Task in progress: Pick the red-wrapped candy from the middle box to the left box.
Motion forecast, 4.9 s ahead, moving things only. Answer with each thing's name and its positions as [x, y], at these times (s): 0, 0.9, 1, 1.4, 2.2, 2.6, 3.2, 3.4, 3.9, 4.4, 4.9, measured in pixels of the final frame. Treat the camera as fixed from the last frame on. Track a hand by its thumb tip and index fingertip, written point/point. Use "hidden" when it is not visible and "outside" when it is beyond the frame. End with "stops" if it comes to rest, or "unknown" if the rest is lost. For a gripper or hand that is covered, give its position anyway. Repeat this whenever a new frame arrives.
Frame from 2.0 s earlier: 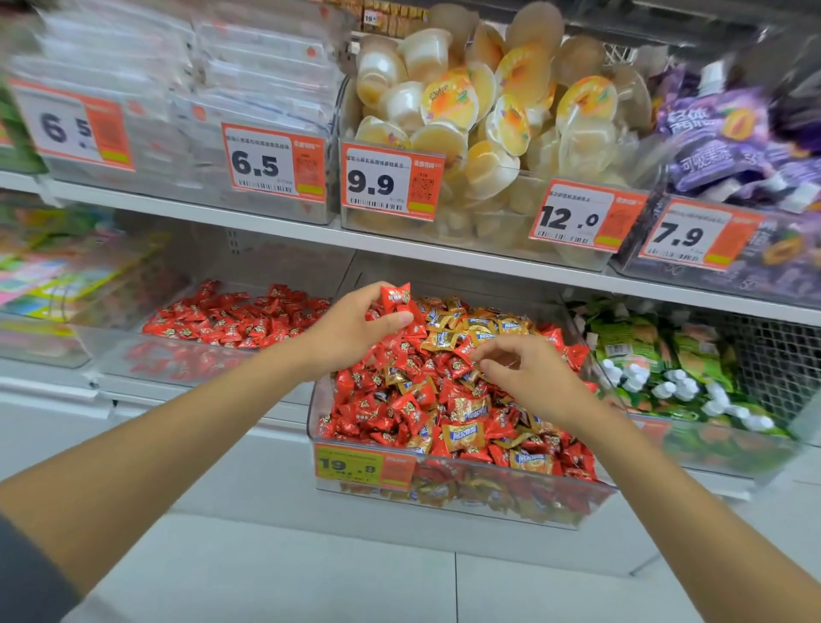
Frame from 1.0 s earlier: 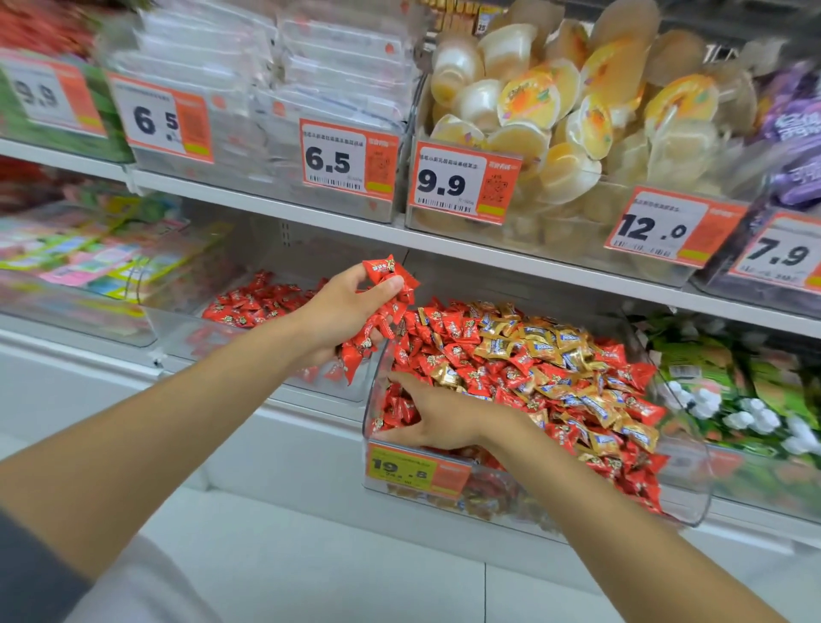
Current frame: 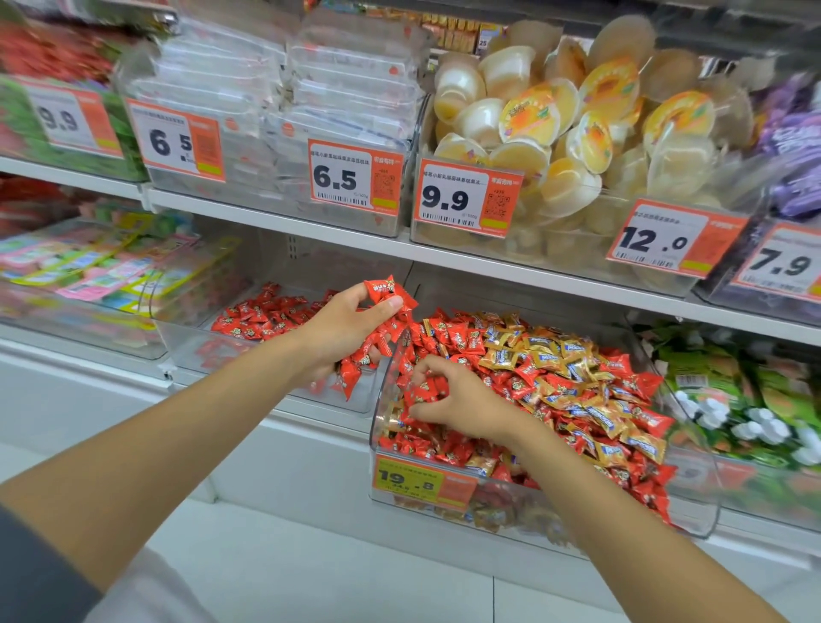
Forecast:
bunch of red-wrapped candies: [380, 324] [255, 286] [252, 283] [255, 308] hidden hidden hidden hidden hidden hidden hidden
bunch of red-wrapped candies: [425, 390] [337, 298] [323, 292] [327, 312] hidden hidden hidden hidden hidden hidden hidden
bunch of red-wrapped candies: hidden hidden hidden hidden hidden [476, 390] [464, 334] [467, 330] [473, 332] [462, 329] [401, 311]
bunch of red-wrapped candies: hidden hidden hidden hidden hidden hidden hidden hidden [619, 408] [596, 397] [466, 395]
left hand: [401, 296]/[403, 301] [267, 264]/[268, 271] [263, 263]/[264, 271] [256, 326]/[262, 287] [484, 410]/[486, 398] [474, 416]/[483, 397] [484, 338]/[471, 315] [484, 343]/[460, 309] [488, 346]/[485, 334] [475, 344]/[472, 346] [417, 309]/[415, 316]
right hand: [407, 412]/[417, 391] [322, 309]/[329, 292] [311, 301]/[320, 289] [314, 325]/[329, 278] [570, 402]/[565, 400] [585, 414]/[578, 409] [594, 408]/[580, 392] [591, 410]/[576, 398] [595, 411]/[587, 402] [573, 403]/[569, 401] [464, 403]/[447, 397]

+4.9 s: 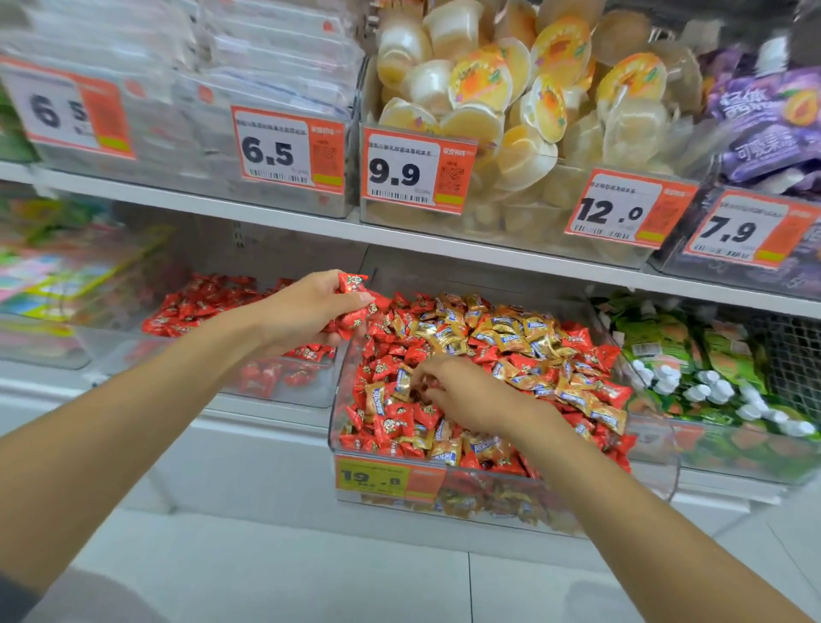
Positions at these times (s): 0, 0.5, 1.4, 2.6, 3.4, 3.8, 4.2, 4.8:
bunch of red-wrapped candies: [355, 298] [343, 301] [338, 308] [331, 316] [305, 324] [195, 274] [184, 301] hidden
bunch of red-wrapped candies: [430, 382] [419, 384] [402, 408] [405, 388] [424, 353] [307, 283] [270, 298] hidden
left hand: [372, 295]/[370, 302] [359, 296]/[357, 303] [355, 305]/[363, 301] [350, 318]/[356, 315] [320, 325]/[324, 323] [208, 282]/[209, 269] [193, 324]/[188, 273] [396, 333]/[402, 315]
right hand: [428, 390]/[411, 385] [409, 393]/[416, 381] [376, 417]/[370, 422] [383, 386]/[373, 372] [410, 354]/[397, 343] [290, 288]/[288, 277] [249, 321]/[266, 272] [493, 370]/[479, 365]

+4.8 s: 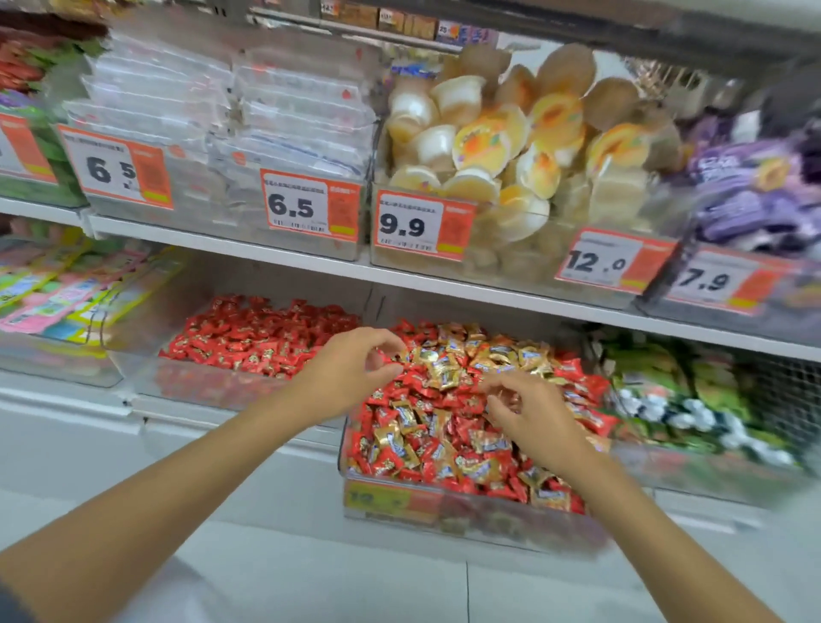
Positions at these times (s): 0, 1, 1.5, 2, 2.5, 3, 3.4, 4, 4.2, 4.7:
bunch of red-wrapped candies: hidden hidden [440, 372] [469, 403] [448, 379] [452, 393] [450, 393] [425, 349] [410, 346] [396, 337]
bunch of red-wrapped candies: hidden hidden [542, 372] [570, 381] [550, 390] [527, 396] [521, 385] [452, 417] [474, 397] [425, 439]
left hand: [401, 367]/[407, 350] [429, 366]/[447, 374] [459, 386]/[459, 370] [484, 421]/[493, 380] [468, 390]/[440, 389] [474, 408]/[474, 376] [462, 407]/[450, 392] [432, 347]/[429, 357] [422, 344]/[417, 356] [412, 333]/[410, 329]
right hand: [489, 400]/[477, 396] [485, 388]/[470, 373] [526, 373]/[516, 356] [556, 383]/[549, 369] [526, 392]/[524, 393] [513, 391]/[507, 394] [500, 377]/[503, 389] [432, 433]/[441, 403] [454, 408]/[466, 406] [405, 460]/[415, 452]

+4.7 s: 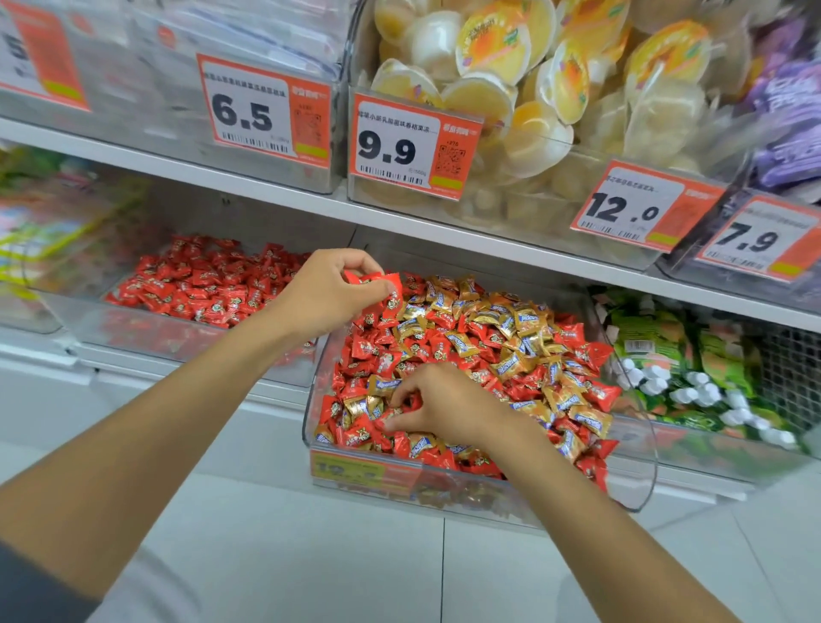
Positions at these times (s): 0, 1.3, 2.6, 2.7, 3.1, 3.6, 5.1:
bunch of red-wrapped candies: [376, 289] [360, 293] [165, 253] hidden hidden hidden hidden
bunch of red-wrapped candies: [405, 405] [425, 364] [249, 259] hidden hidden hidden hidden
left hand: [395, 285]/[393, 281] [371, 274]/[387, 290] [186, 277]/[174, 228] [168, 290]/[162, 249] [249, 314]/[254, 300] [448, 392]/[453, 360] [445, 367]/[457, 356]
right hand: [382, 428]/[393, 418] [414, 391]/[413, 361] [214, 281]/[251, 227] [230, 284]/[258, 231] [401, 321]/[389, 309] [527, 369]/[513, 356] [519, 395]/[534, 399]

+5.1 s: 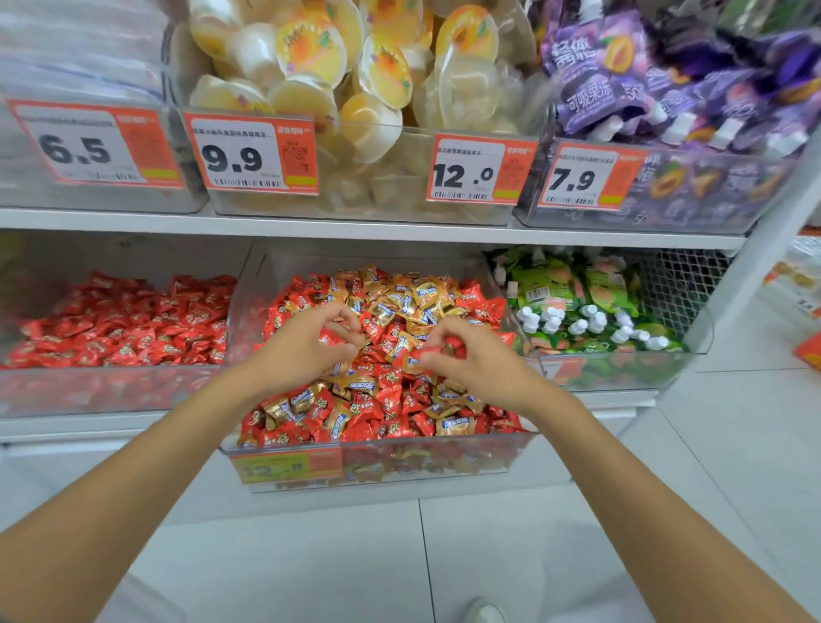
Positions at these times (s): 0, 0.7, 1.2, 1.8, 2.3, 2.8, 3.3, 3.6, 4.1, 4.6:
bunch of red-wrapped candies: [336, 333] [346, 342] [327, 329] [415, 378] [404, 355] [338, 333] [317, 314] [318, 314] [334, 346] [335, 358]
bunch of red-wrapped candies: [445, 347] [444, 358] [462, 306] [495, 339] [479, 339] [460, 355] [382, 397] [376, 386] [441, 321] [410, 357]
left hand: [353, 351]/[360, 338] [371, 347]/[360, 355] [332, 304]/[344, 328] [444, 407]/[440, 333] [422, 368]/[413, 358] [355, 340]/[343, 336] [339, 317]/[345, 320] [345, 314]/[343, 324] [360, 356]/[351, 360] [353, 372]/[347, 339]
right hand: [417, 359]/[432, 359] [421, 372]/[419, 348] [438, 298]/[431, 285] [468, 337]/[462, 342] [454, 337]/[450, 344] [435, 360]/[429, 354] [362, 435]/[355, 375] [362, 412]/[348, 384] [412, 329]/[408, 317] [382, 380]/[388, 352]

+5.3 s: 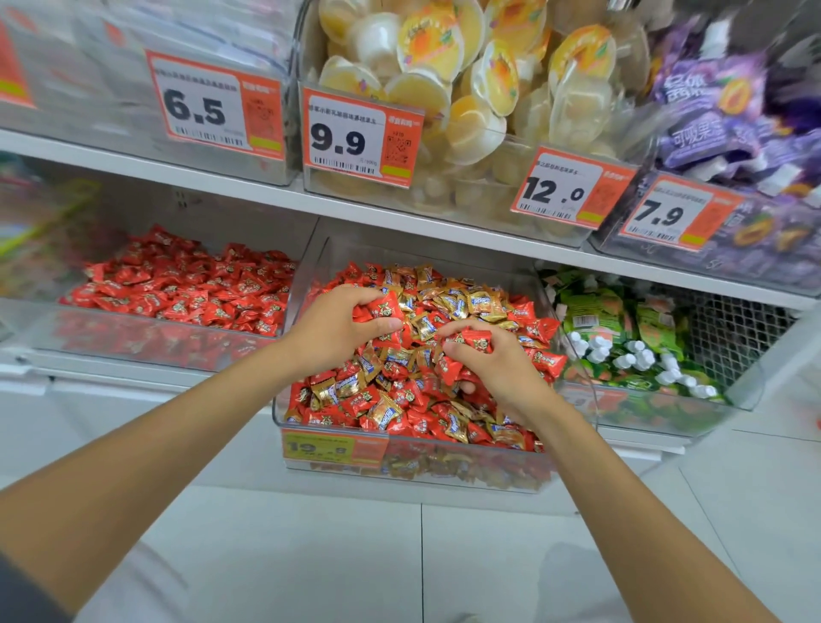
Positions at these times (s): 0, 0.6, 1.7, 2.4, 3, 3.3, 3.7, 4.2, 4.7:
bunch of red-wrapped candies: [382, 313] [130, 249] hidden hidden hidden hidden hidden hidden hidden
bunch of red-wrapped candies: [463, 351] [278, 267] hidden hidden hidden hidden hidden hidden hidden
bunch of red-wrapped candies: hidden hidden hidden [407, 394] [411, 378] [401, 360] [392, 349] [389, 392] [383, 381]
bunch of red-wrapped candies: hidden hidden hidden [484, 391] [480, 394] [451, 413] [487, 375] [461, 395] [458, 384]
left hand: [403, 321]/[390, 310] [158, 256]/[121, 270] [414, 372]/[416, 360] [418, 423]/[436, 410] [417, 381]/[411, 382] [409, 351]/[404, 355] [406, 335]/[388, 356] [403, 419]/[411, 399] [397, 401]/[408, 386]
right hand: [443, 346]/[437, 341] [255, 269]/[249, 266] [458, 353]/[446, 352] [462, 409]/[450, 402] [450, 412]/[448, 401] [433, 443]/[423, 414] [466, 376]/[454, 366] [431, 407]/[440, 412] [430, 394]/[433, 395]

